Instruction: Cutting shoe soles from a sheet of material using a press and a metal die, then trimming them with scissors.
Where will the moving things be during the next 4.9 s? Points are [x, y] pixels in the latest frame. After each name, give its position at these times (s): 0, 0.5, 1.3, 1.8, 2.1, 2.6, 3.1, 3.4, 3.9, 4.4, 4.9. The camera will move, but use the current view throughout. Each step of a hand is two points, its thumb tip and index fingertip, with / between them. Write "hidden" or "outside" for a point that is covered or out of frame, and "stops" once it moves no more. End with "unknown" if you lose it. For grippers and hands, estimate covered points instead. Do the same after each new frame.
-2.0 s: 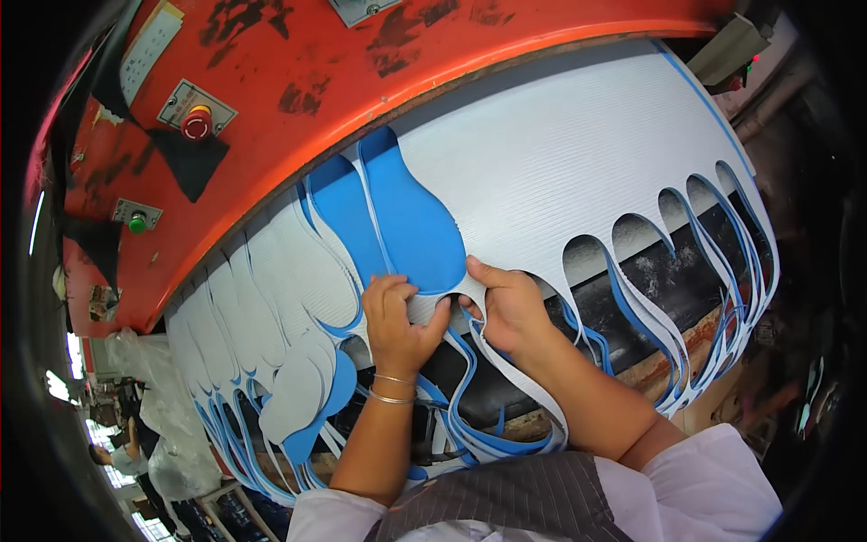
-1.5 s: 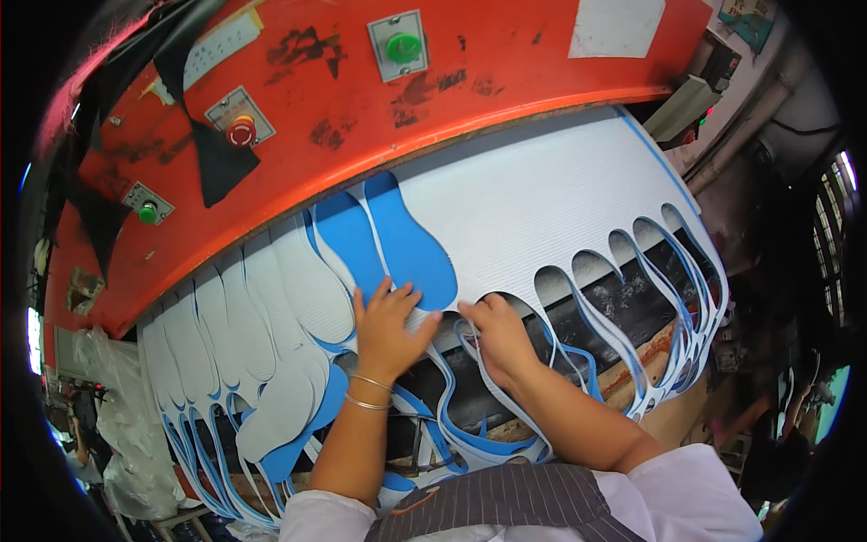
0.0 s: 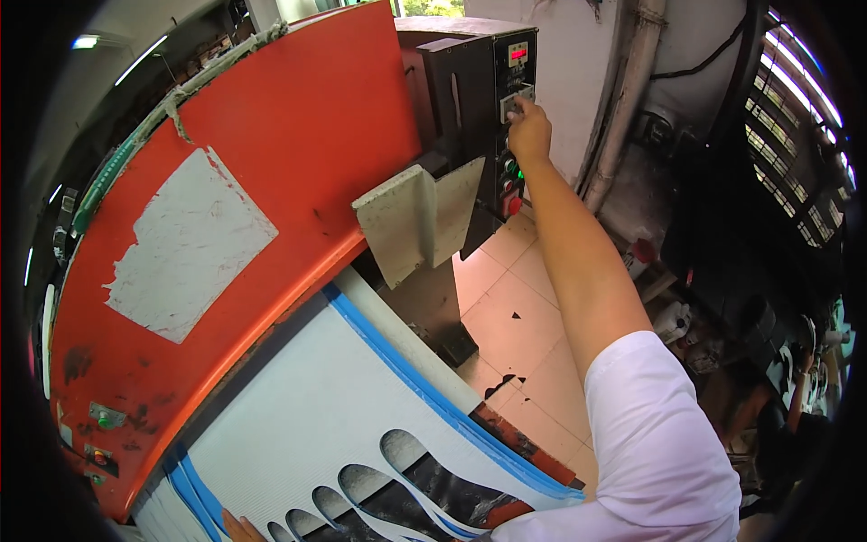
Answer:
metal sole-shaped die: hidden hidden hidden hidden outside outside outside [202, 517] [208, 503] [210, 511] [202, 512]
left hand: [242, 518]/[226, 512] [245, 516]/[230, 512] outside/[249, 537] outside outside outside outside outside outside outside outside

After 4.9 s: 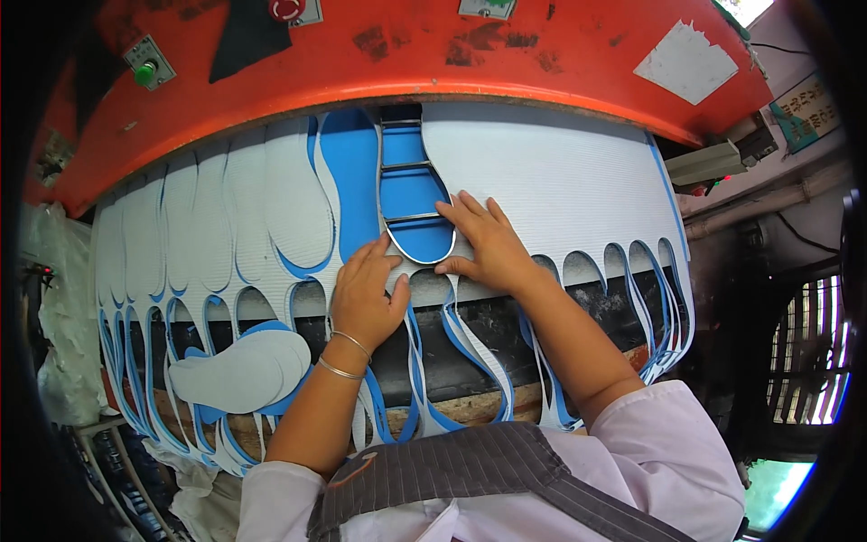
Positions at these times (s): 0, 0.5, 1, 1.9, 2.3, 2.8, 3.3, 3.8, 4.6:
white and blue foam sheet: [400, 268] [400, 268] [400, 268] [374, 217] [373, 263] stops
metal sole-shaped die: [413, 187] [401, 185] [401, 185] [401, 185] [405, 209] [446, 203] [603, 221] [564, 211] [409, 242]
blue foam sole: [413, 192] [413, 192] [413, 192] [413, 192] [413, 192] [413, 192] [457, 284] [355, 362] [215, 364]
left hand: [401, 282]/[396, 259] [147, 208]/[149, 196] [118, 182]/[118, 205] [317, 418]/[316, 409] [397, 346]/[394, 310] [396, 313]/[390, 264] [442, 301]/[453, 285] [364, 420]/[378, 416] [326, 250]/[328, 232]
right hand: [440, 274]/[443, 203] [449, 181]/[480, 98] [463, 102]/[483, 103] [350, 418]/[363, 388] [420, 286]/[428, 278] [504, 251]/[507, 253] [614, 320]/[619, 317] [474, 210]/[456, 182] [439, 216]/[441, 214]

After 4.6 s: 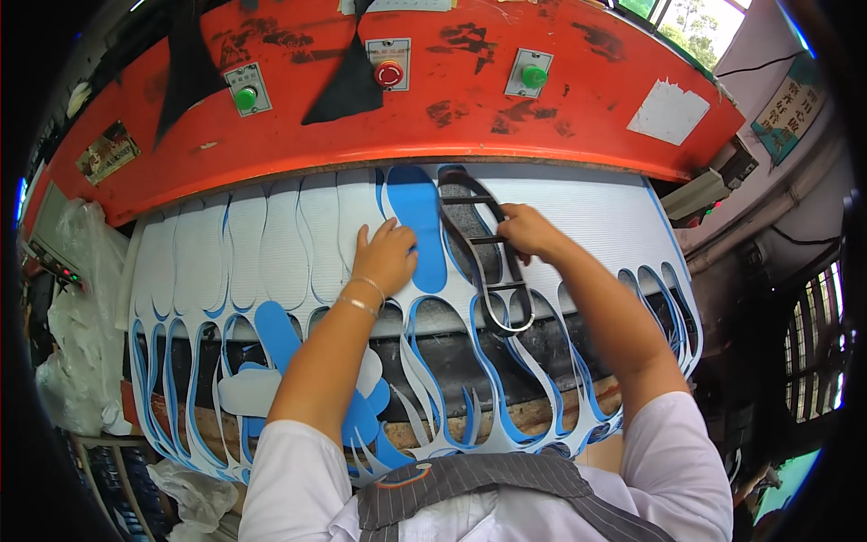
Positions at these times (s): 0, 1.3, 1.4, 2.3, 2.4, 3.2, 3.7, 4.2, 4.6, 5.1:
metal sole-shaped die: [484, 248] [499, 222] stops
blue foam sole: [420, 224] [416, 221] [419, 220] [421, 220] [414, 217] [464, 321] [386, 209] [340, 238] [381, 193] [379, 176]
left hand: [416, 258]/[417, 244] [404, 254]/[401, 241] [406, 254]/[401, 237] [401, 249]/[401, 228] [395, 248]/[396, 229] [393, 248]/[394, 228] [432, 231]/[437, 232] [383, 229]/[394, 226] [429, 223]/[428, 221] [410, 209]/[423, 217]
right hand: [503, 229]/[502, 230] [419, 200]/[436, 178] [424, 197]/[432, 175] [430, 229]/[425, 217] [421, 224]/[420, 221] [490, 332]/[481, 331] [463, 200]/[442, 215] [438, 215]/[449, 221] [463, 198]/[448, 219] [425, 208]/[430, 235]

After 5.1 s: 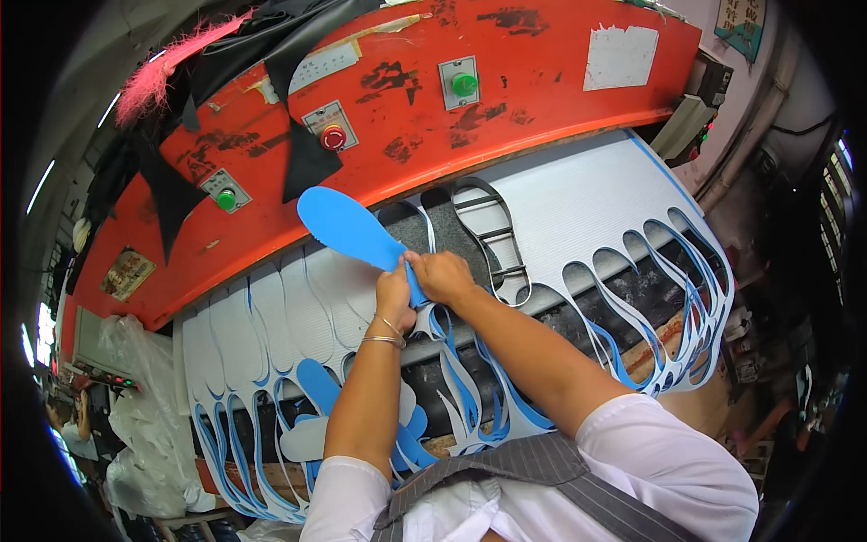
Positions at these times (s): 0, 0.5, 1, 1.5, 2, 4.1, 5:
orange-handled scissors: hidden hidden hidden outside hidden [418, 376] [415, 358]
blue foam sole: [363, 238] [354, 239] [340, 263] [330, 289] [324, 305] [329, 315] [327, 324]
left hand: [400, 257]/[413, 259] [408, 268]/[411, 271] [399, 271]/[406, 273] [398, 283]/[402, 282] [396, 292]/[398, 290] [382, 304]/[386, 297] [382, 307]/[387, 303]
right hand: [408, 255]/[424, 274] [423, 259]/[432, 263] [418, 296]/[424, 288] [428, 258]/[431, 253] outside [412, 374]/[431, 399] [406, 349]/[418, 370]

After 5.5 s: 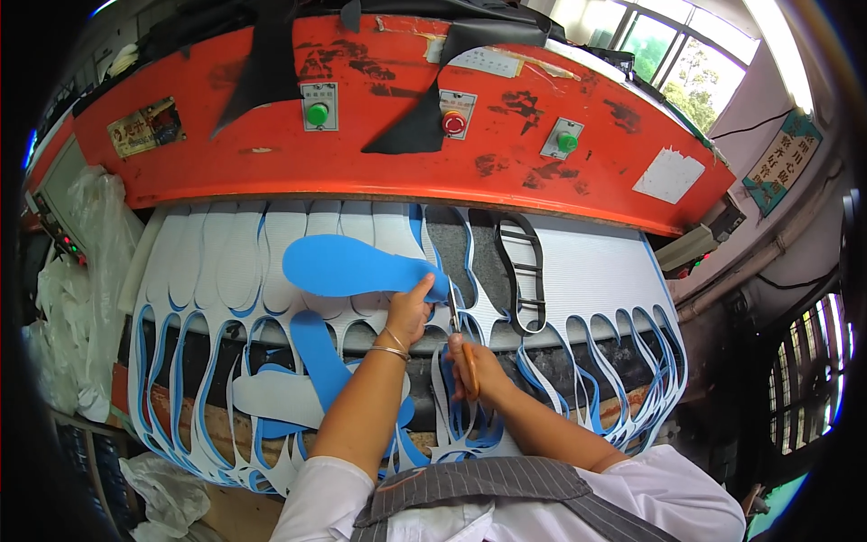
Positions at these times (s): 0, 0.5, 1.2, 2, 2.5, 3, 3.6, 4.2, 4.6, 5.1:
orange-handled scissors: [458, 336] [462, 337] [466, 320] [472, 312] [476, 299] [466, 292] [464, 288] [451, 263] [447, 275] [434, 261]
blue foam sole: [359, 268] [357, 267] [361, 266] [365, 262] [374, 259] [375, 255] [371, 259] [366, 263] [373, 306] [389, 323]
left hand: [431, 276]/[432, 276] [430, 277]/[429, 277] [431, 276]/[434, 273] [427, 284]/[428, 278] [433, 288]/[438, 287] [431, 288]/[433, 292] [431, 289]/[435, 291] [440, 281]/[448, 279] [444, 308]/[443, 310] [464, 265]/[441, 280]
right hand: [456, 332]/[447, 361] [464, 335]/[457, 365] [465, 314]/[461, 344] [453, 318]/[475, 328] [449, 307]/[471, 316] [438, 303]/[465, 313] [440, 301]/[460, 304] [444, 273]/[457, 294] [466, 294]/[473, 278] [472, 284]/[479, 275]

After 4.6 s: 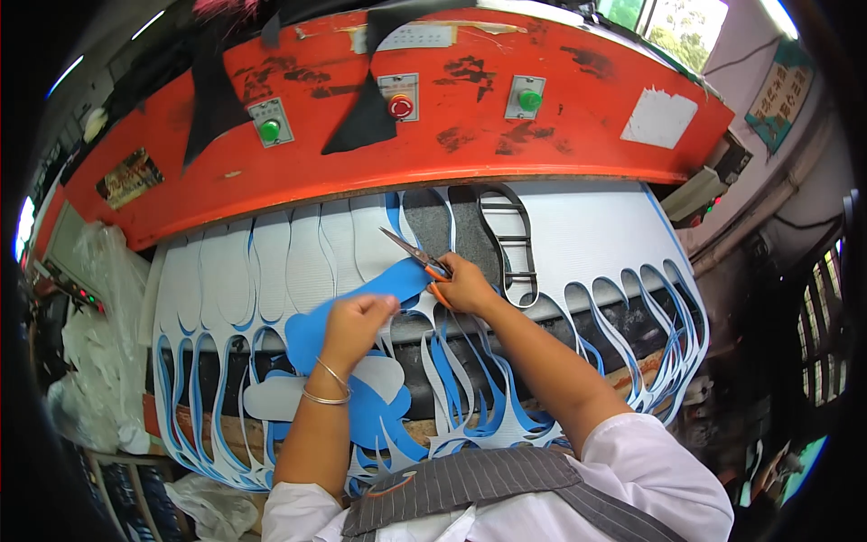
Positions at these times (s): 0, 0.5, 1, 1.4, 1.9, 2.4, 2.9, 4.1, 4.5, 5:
white and blue foam sheet: [427, 305] [427, 305] [427, 305] [427, 305] [427, 305] [424, 290] [421, 291] [451, 287] [431, 290] [423, 285]
orange-handled scissors: [427, 263] [410, 251] [472, 374] [450, 381] stops
blue foam sole: [355, 305] [364, 322] [301, 397] [328, 410] [319, 403] stops
white-topped foam sole: [374, 241] [374, 241] [374, 241] [374, 241] [362, 240] [361, 224] [356, 222] [344, 227] [334, 219] [316, 242]
left hand: [397, 305]/[402, 306] [395, 263]/[376, 281] [218, 398]/[221, 383] [273, 400]/[228, 379] [360, 287]/[383, 254] [375, 263]/[403, 263] [387, 268]/[390, 269] [355, 269]/[359, 268] [346, 269]/[353, 266] [316, 286]/[328, 280]
right hand: [431, 285]/[439, 266] [436, 274]/[444, 263] [503, 383]/[497, 362] [396, 276]/[413, 255] [402, 232]/[392, 238] [403, 229]/[395, 222] [395, 244]/[393, 247] [414, 251]/[418, 248] [383, 201]/[395, 209] [364, 206]/[384, 206]

